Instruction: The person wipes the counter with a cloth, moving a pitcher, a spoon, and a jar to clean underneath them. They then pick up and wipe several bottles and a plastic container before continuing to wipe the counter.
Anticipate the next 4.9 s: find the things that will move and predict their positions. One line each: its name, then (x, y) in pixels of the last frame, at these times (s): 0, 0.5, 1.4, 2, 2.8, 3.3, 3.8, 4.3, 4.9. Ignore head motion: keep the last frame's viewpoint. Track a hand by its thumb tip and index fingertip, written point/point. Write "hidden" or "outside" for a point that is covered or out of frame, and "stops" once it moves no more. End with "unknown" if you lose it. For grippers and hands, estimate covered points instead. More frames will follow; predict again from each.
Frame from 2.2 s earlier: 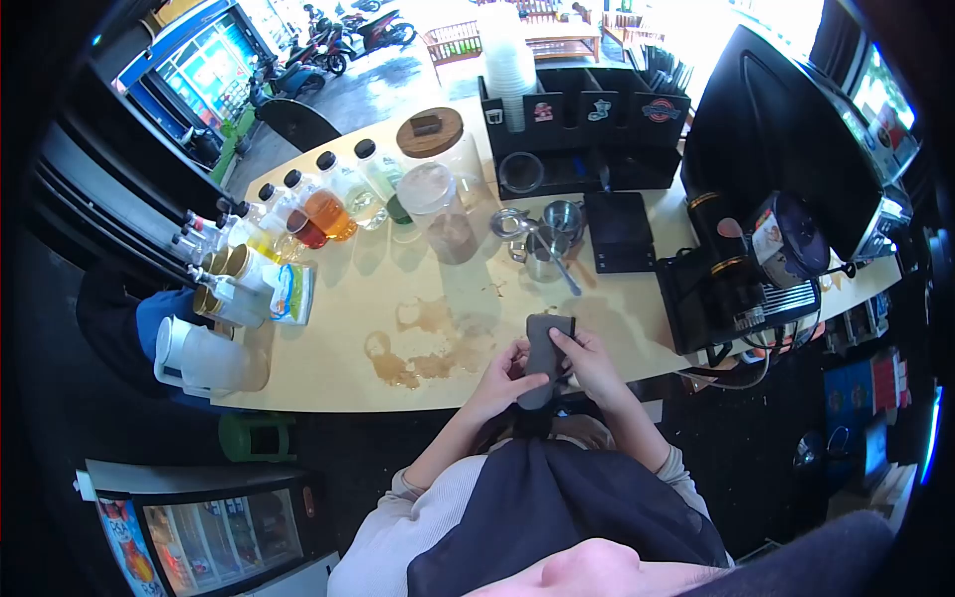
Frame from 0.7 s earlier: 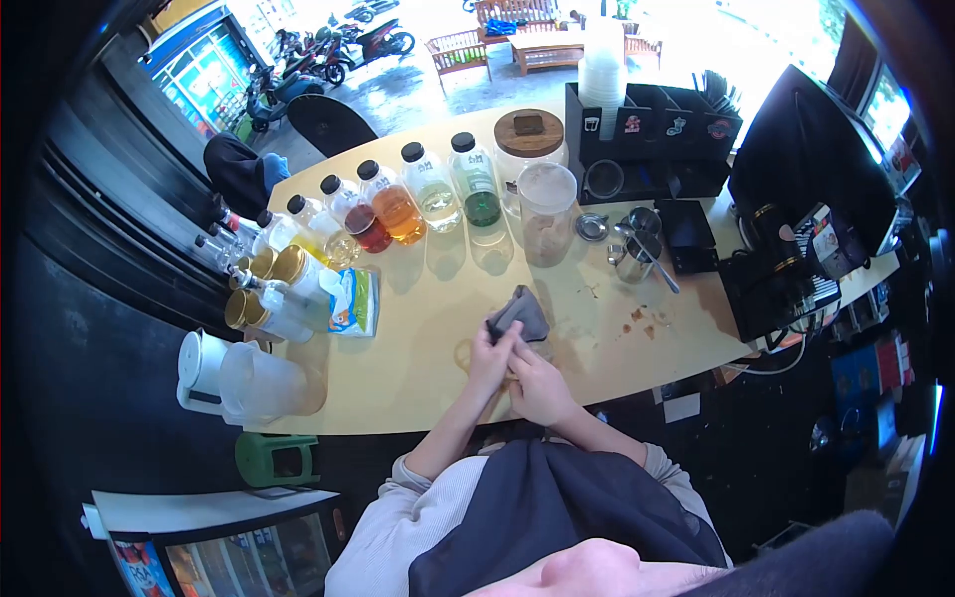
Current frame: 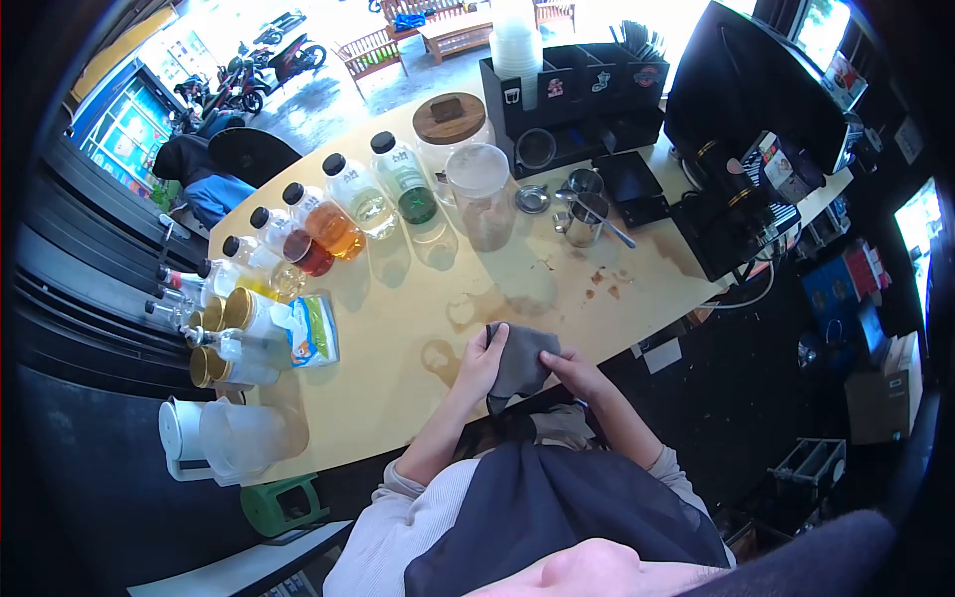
dark grey cloth: (521, 363) (636, 318) (624, 275) (610, 292) (601, 284) (558, 265) (568, 277) (556, 265) (605, 286)
left hand: (506, 325)/(514, 329) (556, 322)/(562, 325) (586, 300)/(590, 276) (586, 293)/(589, 268) (523, 297)/(521, 273) (515, 302)/(513, 285) (503, 309)/(502, 292) (521, 300)/(519, 287) (556, 220)/(546, 205)
right hand: (538, 352)/(527, 350) (645, 309)/(637, 303) (602, 300)/(593, 273) (586, 322)/(579, 298) (594, 295)/(591, 277) (535, 270)/(541, 246) (548, 299)/(548, 267) (532, 283)/(541, 247) (594, 310)/(589, 278)

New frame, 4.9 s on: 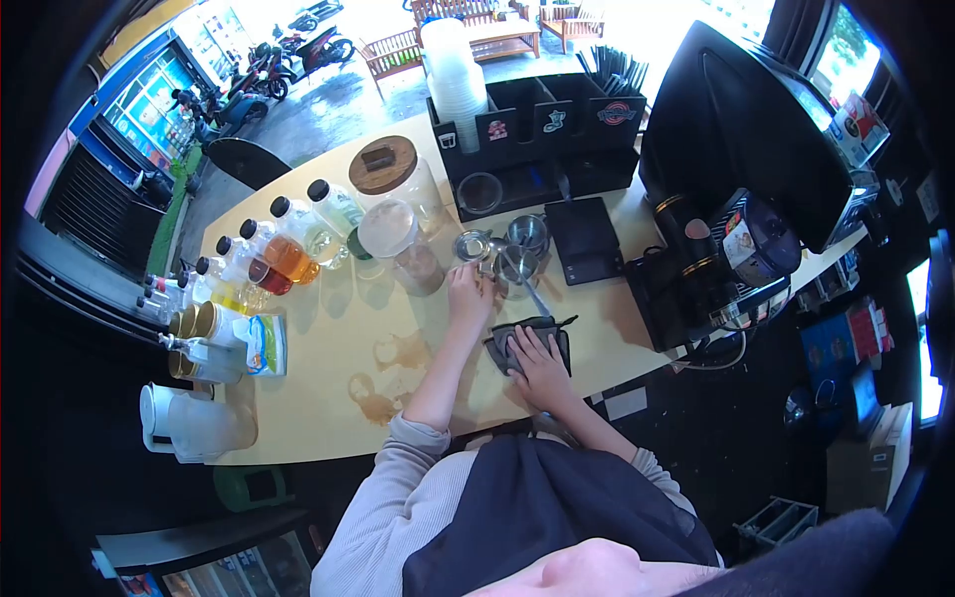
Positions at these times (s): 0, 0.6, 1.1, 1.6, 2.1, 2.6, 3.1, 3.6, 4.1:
dark grey cloth: (528, 346) (536, 348) (542, 349) (556, 305) (503, 294) (490, 304) (481, 275) (515, 332) (509, 308)
small steel pitcher: (512, 269) (513, 269) (497, 289) (464, 325) (446, 341) (440, 349) (432, 365) (448, 358) (433, 356)
long metal spoon: (524, 281) (513, 279) (498, 298) (467, 341) (450, 355) (443, 361) (437, 376) (451, 373) (435, 371)
left hand: (485, 273)/(477, 256) (474, 254)/(485, 255) (455, 276)/(467, 276) (425, 318)/(435, 316) (404, 334)/(417, 333) (399, 340)/(413, 337) (393, 354)/(406, 352) (410, 347)/(421, 346) (397, 336)/(410, 342)

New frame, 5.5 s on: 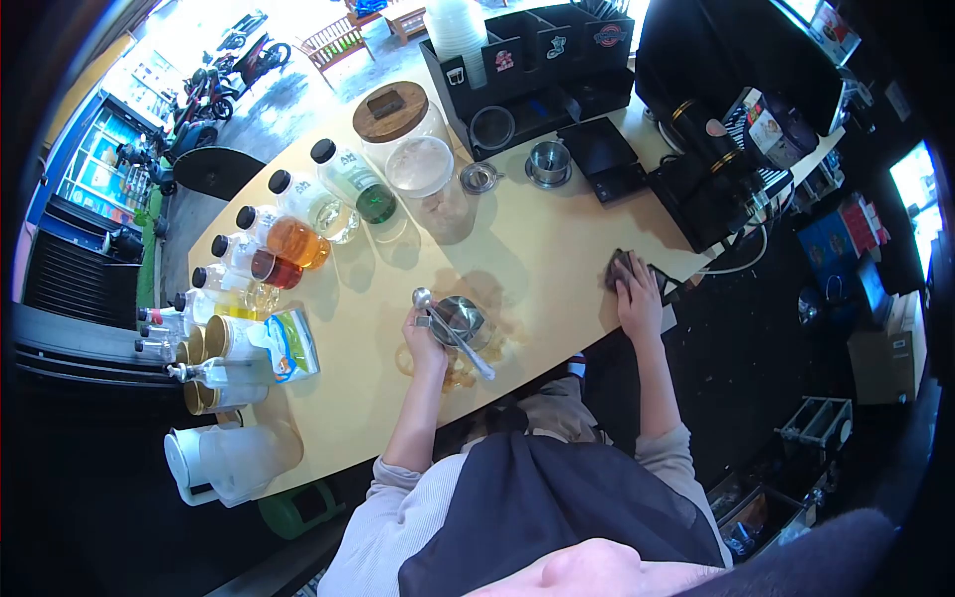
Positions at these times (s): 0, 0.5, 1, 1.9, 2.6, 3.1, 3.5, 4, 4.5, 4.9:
dark grey cloth: (633, 275) (561, 329) (629, 255) (571, 235) (536, 260) (592, 272) (593, 272) (592, 272) (577, 282) (513, 259)
small steel pitcher: (455, 319) (459, 318) (496, 292) (506, 277) (491, 285) (532, 224) (547, 197) stops
long metal spoon: (454, 334) (459, 333) (497, 306) (512, 287) (501, 296) (537, 236) (552, 205) (554, 208) (558, 201) (558, 201)
left hand: (419, 295)/(432, 297) (423, 298)/(434, 294) (459, 270)/(468, 270) (467, 264)/(475, 265) (441, 277)/(455, 277) (491, 213)/(497, 210) (505, 186)/(514, 186) (514, 196)/(506, 191) (478, 279)/(486, 274) (403, 336)/(415, 324)
right hand: (617, 281)/(618, 257) (546, 350)/(536, 324) (609, 260)/(613, 232) (556, 250)/(550, 222) (537, 285)/(513, 271) (595, 298)/(580, 285) (595, 296)/(582, 285) (592, 295)/(578, 281) (575, 304)/(555, 285) (507, 276)/(490, 254)

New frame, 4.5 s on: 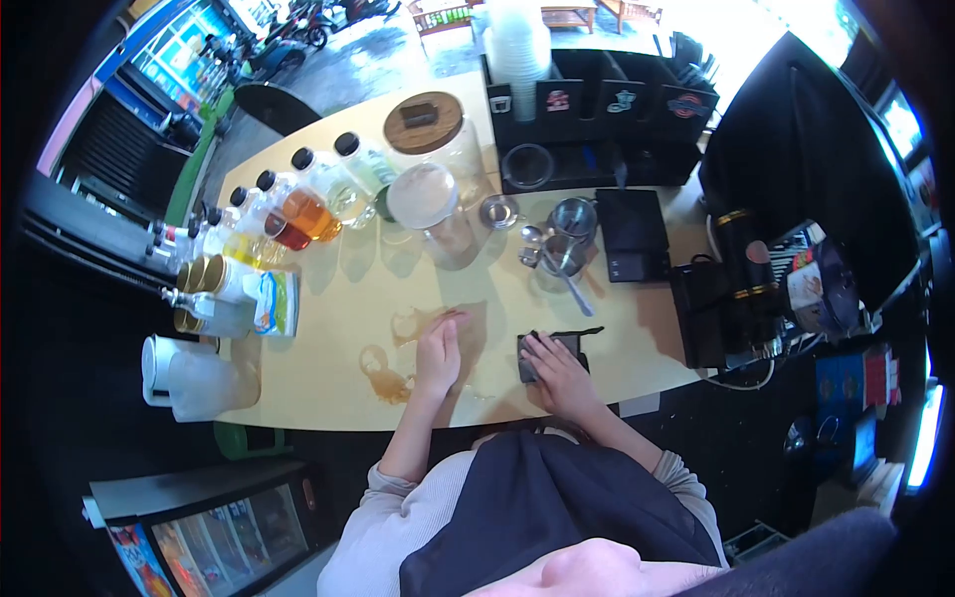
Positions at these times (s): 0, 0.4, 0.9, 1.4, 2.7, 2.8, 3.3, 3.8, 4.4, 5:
dark grey cloth: (549, 355) (497, 309) (478, 339) (492, 333) (499, 346) (468, 348) (502, 330) (469, 345) (421, 351) (366, 335)
left hand: (451, 319)/(464, 315) (366, 345)/(383, 335) (353, 343)/(368, 332) (363, 365)/(374, 343) (364, 370)/(370, 343) (365, 370)/(372, 343) (351, 368)/(354, 343) (344, 366)/(350, 340) (345, 361)/(349, 336) (330, 349)/(337, 329)
right hand: (538, 375)/(526, 350) (486, 323)/(477, 296) (471, 356)/(459, 332) (480, 338)/(485, 312) (482, 347)/(490, 323) (452, 357)/(454, 332) (490, 331)/(493, 306) (460, 351)/(454, 326) (414, 367)/(401, 346) (362, 351)/(348, 334)

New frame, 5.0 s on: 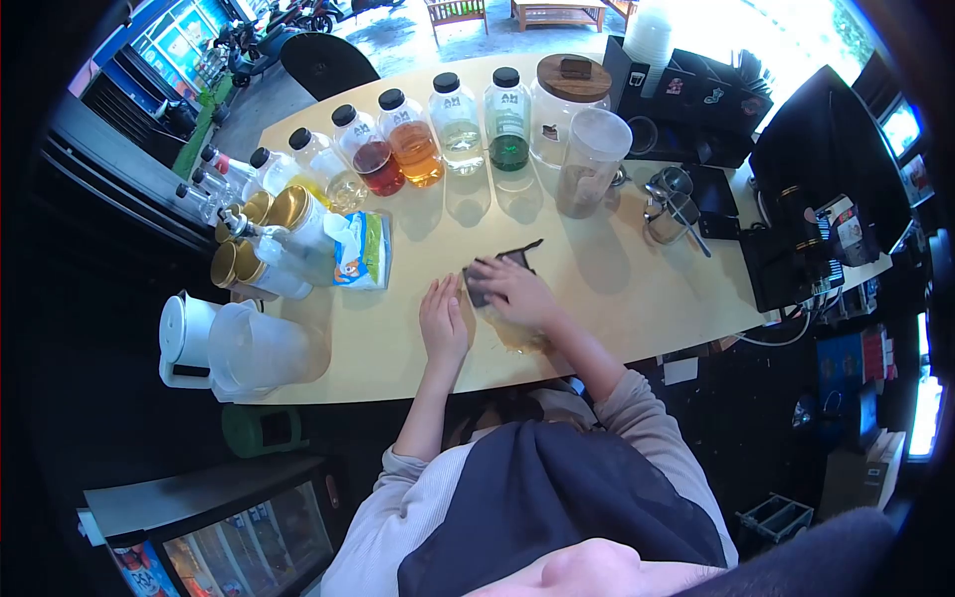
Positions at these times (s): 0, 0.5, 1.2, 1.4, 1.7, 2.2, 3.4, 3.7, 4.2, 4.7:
dark grey cloth: (495, 278) (552, 261) (617, 277) (644, 282) (599, 277) (530, 321) (553, 320) (618, 298) (519, 318) (571, 353)
left hand: (452, 294)/(456, 273) (453, 296)/(457, 276) (453, 298)/(458, 279) (459, 300)/(464, 279) (470, 302)/(476, 281) (512, 316)/(512, 292) (521, 328)/(511, 300) (505, 335)/(502, 312) (499, 327)/(496, 302) (556, 366)/(563, 339)
right hand: (491, 295)/(472, 278) (541, 269)/(535, 250) (611, 283)/(609, 264) (636, 287)/(639, 272) (590, 283)/(594, 266) (518, 350)/(511, 336) (549, 344)/(537, 318) (613, 322)/(606, 297) (511, 333)/(501, 309) (574, 372)/(560, 362)

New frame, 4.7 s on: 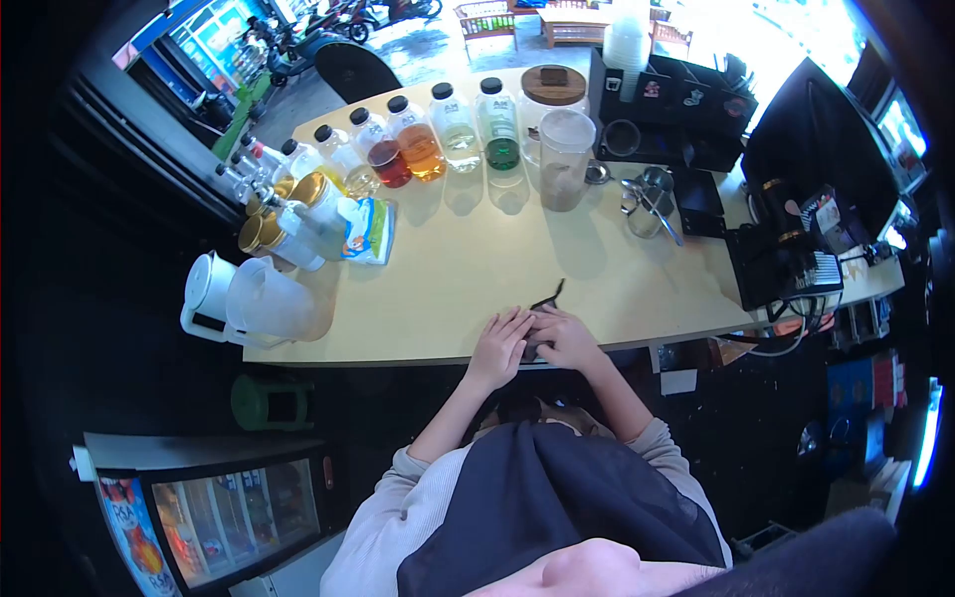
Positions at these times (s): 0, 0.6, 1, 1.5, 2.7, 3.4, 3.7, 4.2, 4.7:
dark grey cloth: (540, 328) (549, 328) (535, 259) (515, 341) (520, 331) (554, 273) (474, 295) (557, 269) (508, 298)
left hand: (523, 337)/(532, 314) (479, 312)/(482, 290) (438, 325)/(440, 303) (450, 309)/(454, 286) (435, 321)/(441, 299) (445, 285)/(449, 265) (434, 287)/(437, 268) unknown
right hand: (541, 346)/(530, 337) (546, 348)/(536, 323) (519, 270)/(524, 245) (515, 360)/(500, 347) (510, 347)/(505, 322) (540, 283)/(545, 258) (468, 311)/(458, 292) (547, 284)/(540, 264) (507, 315)/(492, 298)

